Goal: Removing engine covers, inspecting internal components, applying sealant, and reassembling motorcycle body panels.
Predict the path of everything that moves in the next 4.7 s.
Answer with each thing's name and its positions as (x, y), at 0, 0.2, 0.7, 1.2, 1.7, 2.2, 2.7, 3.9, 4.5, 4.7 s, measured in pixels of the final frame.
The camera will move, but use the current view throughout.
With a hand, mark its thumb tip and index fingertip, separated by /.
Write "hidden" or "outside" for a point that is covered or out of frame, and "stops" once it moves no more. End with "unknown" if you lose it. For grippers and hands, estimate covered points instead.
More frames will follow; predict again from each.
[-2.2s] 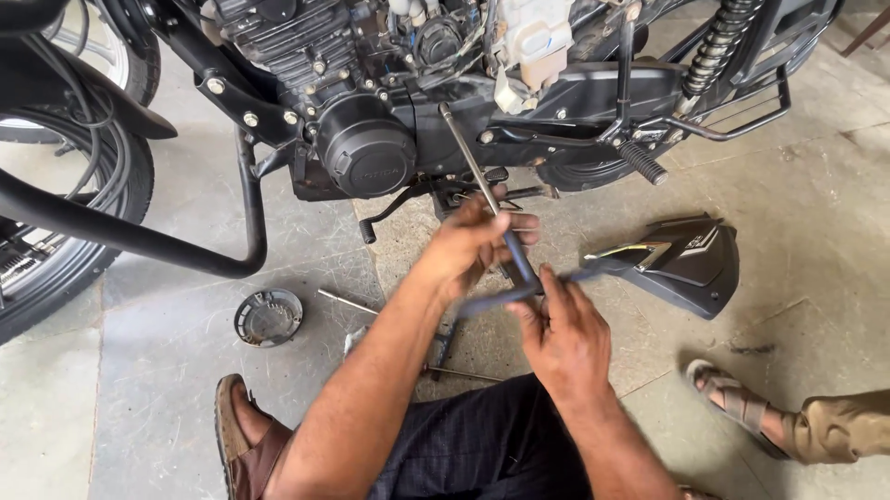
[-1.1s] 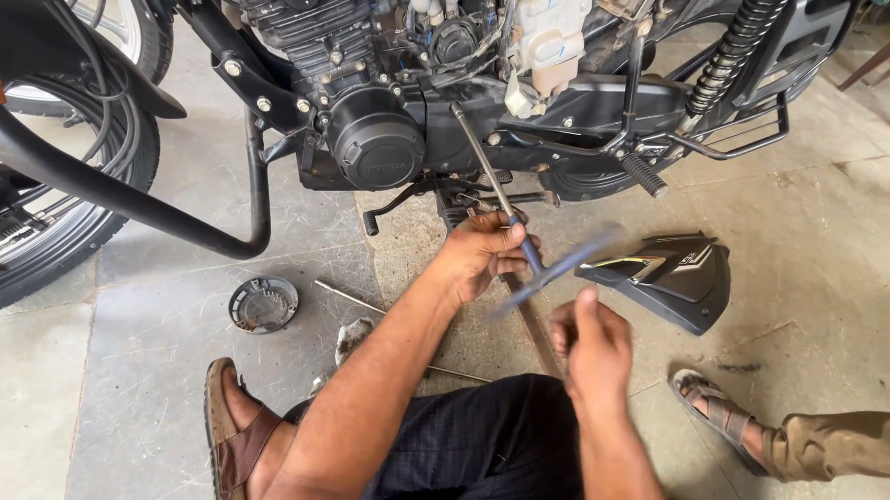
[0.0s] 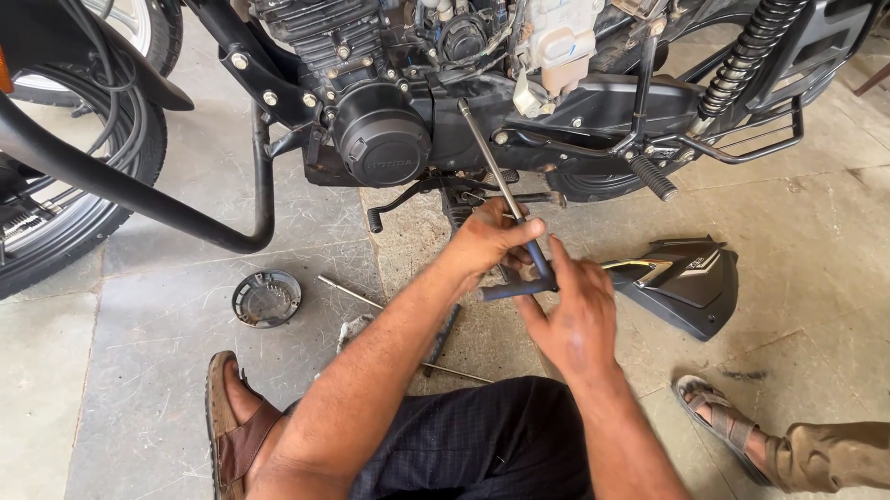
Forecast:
long T-handle socket wrench with blue grip: (519, 218) (511, 217) (536, 233) (530, 198) (520, 202) (524, 220) (512, 212) (514, 216) (516, 223) (509, 222)
left hand: (531, 217)/(518, 219) (480, 177)/(471, 154) (443, 129)/(413, 80) (442, 127)/(414, 74) (440, 126)/(416, 73) (442, 123)/(418, 73) (441, 120)/(419, 71) stops
right hand: (513, 293)/(559, 239) (514, 267)/(539, 231) (547, 289)/(557, 257) (551, 250)/(557, 225) (530, 260)/(538, 229) (537, 274)/(547, 243) (521, 268)/(527, 232) (533, 272)/(548, 230) (523, 279)/(524, 255) (509, 280)/(522, 248)

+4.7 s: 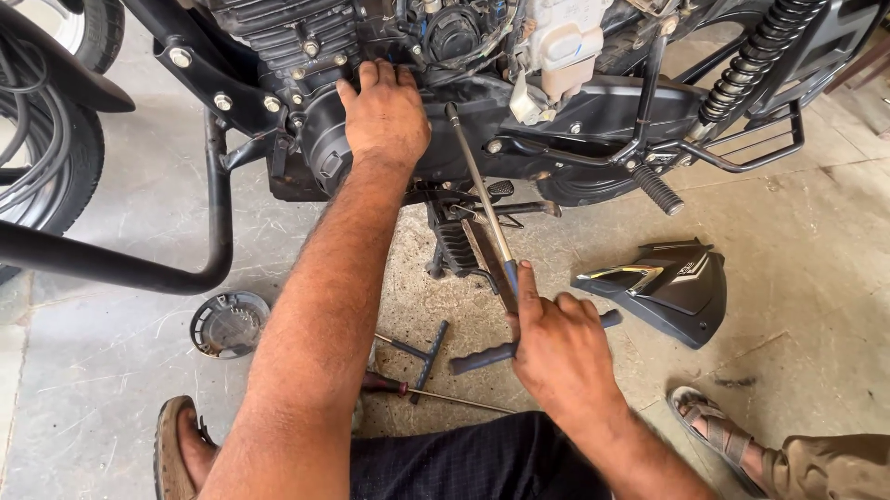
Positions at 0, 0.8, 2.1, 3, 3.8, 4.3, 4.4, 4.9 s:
right hand: (503, 311)/(517, 271) (512, 311)/(525, 273) (543, 289)/(508, 280) (521, 304)/(520, 275) (517, 299)/(503, 276) (551, 291)/(510, 278) (561, 293)/(515, 281) (524, 300)/(508, 279)

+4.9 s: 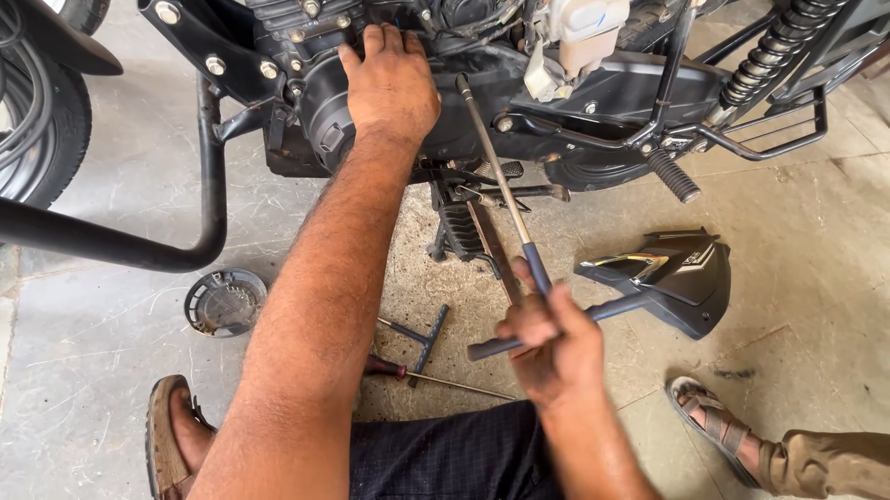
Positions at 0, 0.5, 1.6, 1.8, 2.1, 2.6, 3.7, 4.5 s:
long T-handle socket wrench with blue grip: (521, 228) (518, 229) (549, 237) (582, 334) (611, 361) (553, 375) (539, 356) (533, 359)
dirty white rag: (360, 380) (360, 380) (360, 380) (360, 380) (355, 357) (318, 342) hidden (176, 437)
left hand: (426, 88)/(402, 32) (430, 88)/(405, 30) (419, 119)/(390, 55) (394, 263)/(381, 214) (373, 347)/(363, 325) (296, 324)/(287, 321) unknown
right hand: (532, 293)/(515, 270) (515, 304)/(530, 263) (561, 316)/(574, 285) (627, 395)/(636, 363) (668, 411)/(652, 391) (596, 397)/(585, 403) outside outside/(652, 491)

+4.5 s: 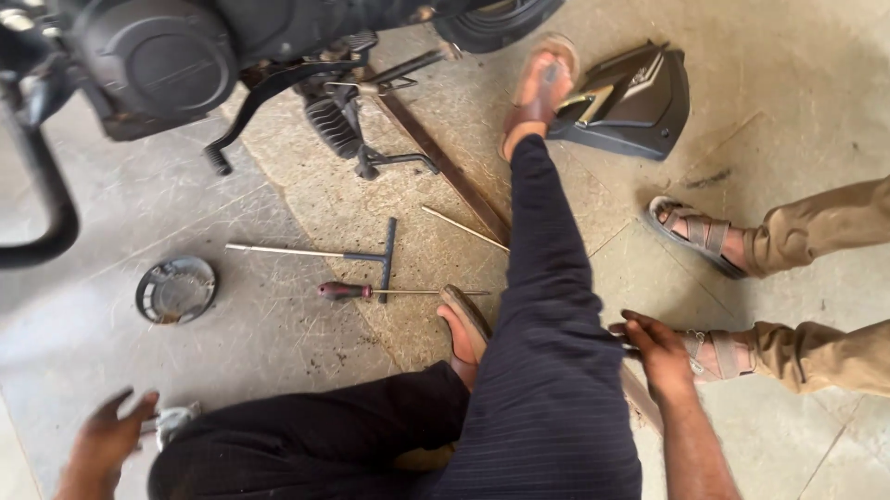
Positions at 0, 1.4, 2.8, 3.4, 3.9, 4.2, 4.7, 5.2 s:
long T-handle socket wrench with blue grip: (487, 239) (425, 210) (425, 210) (425, 210) (425, 210) (425, 210) (543, 266) (489, 158)
small silver bolt: hidden hidden (334, 170) (272, 52) (273, 48) stops
left hand: (164, 395)/(150, 399) (203, 296)/(185, 304) (325, 244)/(315, 219) (328, 244)/(320, 231) (331, 248)/(322, 235) (332, 250)/(326, 238) (342, 264)/(331, 251) (419, 186)/(419, 111)
right hand: (636, 323)/(626, 315) (514, 251)/(512, 247) (351, 195)/(351, 188) (293, 62)/(297, 54) (304, 67)/(328, 57) (552, 201)/(563, 205) (588, 290)/(586, 277) (565, 242)/(571, 208)

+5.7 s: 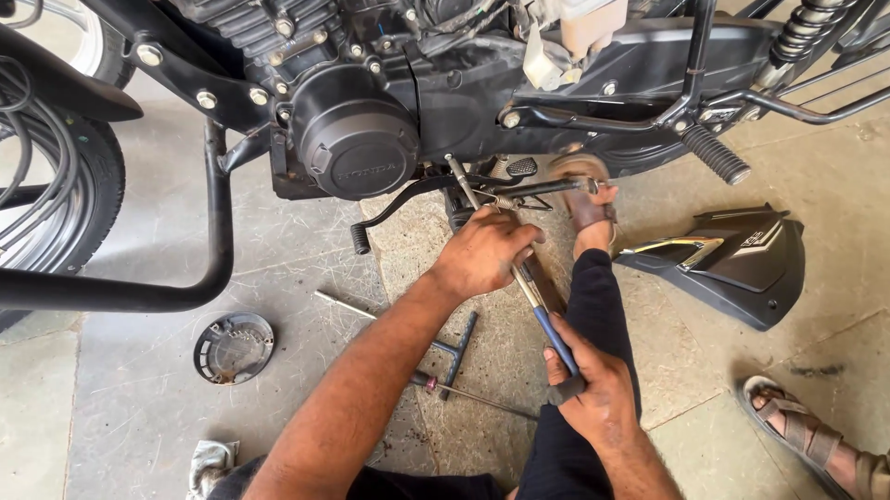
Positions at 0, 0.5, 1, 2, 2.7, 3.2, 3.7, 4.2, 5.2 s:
left hand: (529, 253)/(539, 237) (539, 267)/(542, 246) (540, 276)/(540, 268) (542, 254)/(537, 241) (535, 248)/(534, 237) (536, 245)/(531, 237) (535, 255)/(525, 245) (529, 245)/(525, 238) (530, 241)/(522, 231)
right hand: (550, 350)/(558, 314) (531, 349)/(535, 311) (616, 372)/(669, 348) (588, 361)/(564, 384) (581, 378)/(603, 352) (555, 369)/(580, 363) (570, 369)/(573, 370) (554, 375)/(561, 371) (561, 360)/(531, 379)

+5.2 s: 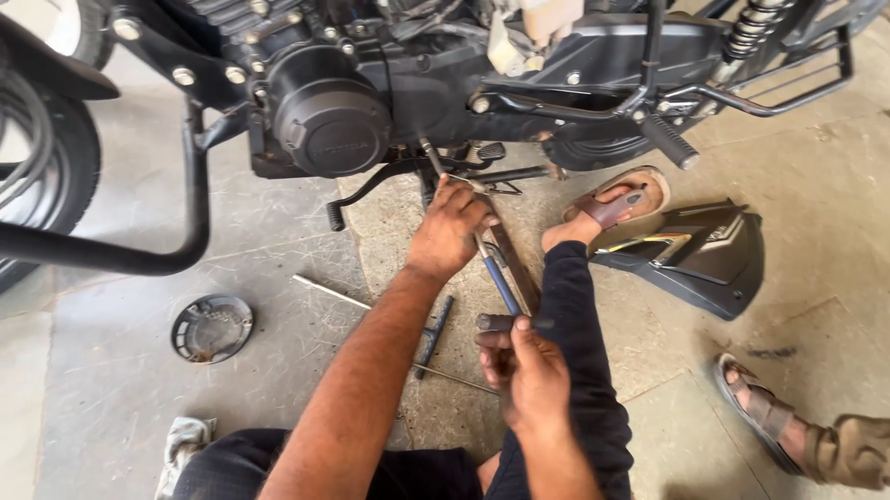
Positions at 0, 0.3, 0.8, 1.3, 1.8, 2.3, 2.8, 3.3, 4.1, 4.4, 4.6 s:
long T-handle socket wrench with blue grip: (484, 251) (483, 247) (485, 247) (486, 247) (475, 252) (471, 247) (471, 242) (475, 239) (549, 253) (542, 280) (484, 342)
left hand: (493, 219)/(487, 211) (494, 217)/(483, 207) (495, 215)/(483, 209) (493, 213)/(481, 207) (493, 228)/(483, 217) (509, 354)/(514, 287) (521, 329)/(528, 295) (531, 325)/(528, 304) (349, 391)/(330, 354) (354, 382)/(342, 359) (314, 352)/(305, 347)
right hand: (519, 330)/(493, 349) (522, 337)/(542, 315) (524, 332)/(541, 321) (531, 328)/(535, 310) (476, 308)/(499, 258) (490, 314)/(501, 297) (481, 314)/(501, 312) (487, 304)/(498, 294) (572, 325)/(575, 296) (627, 349)/(609, 310) (554, 349)/(540, 323)

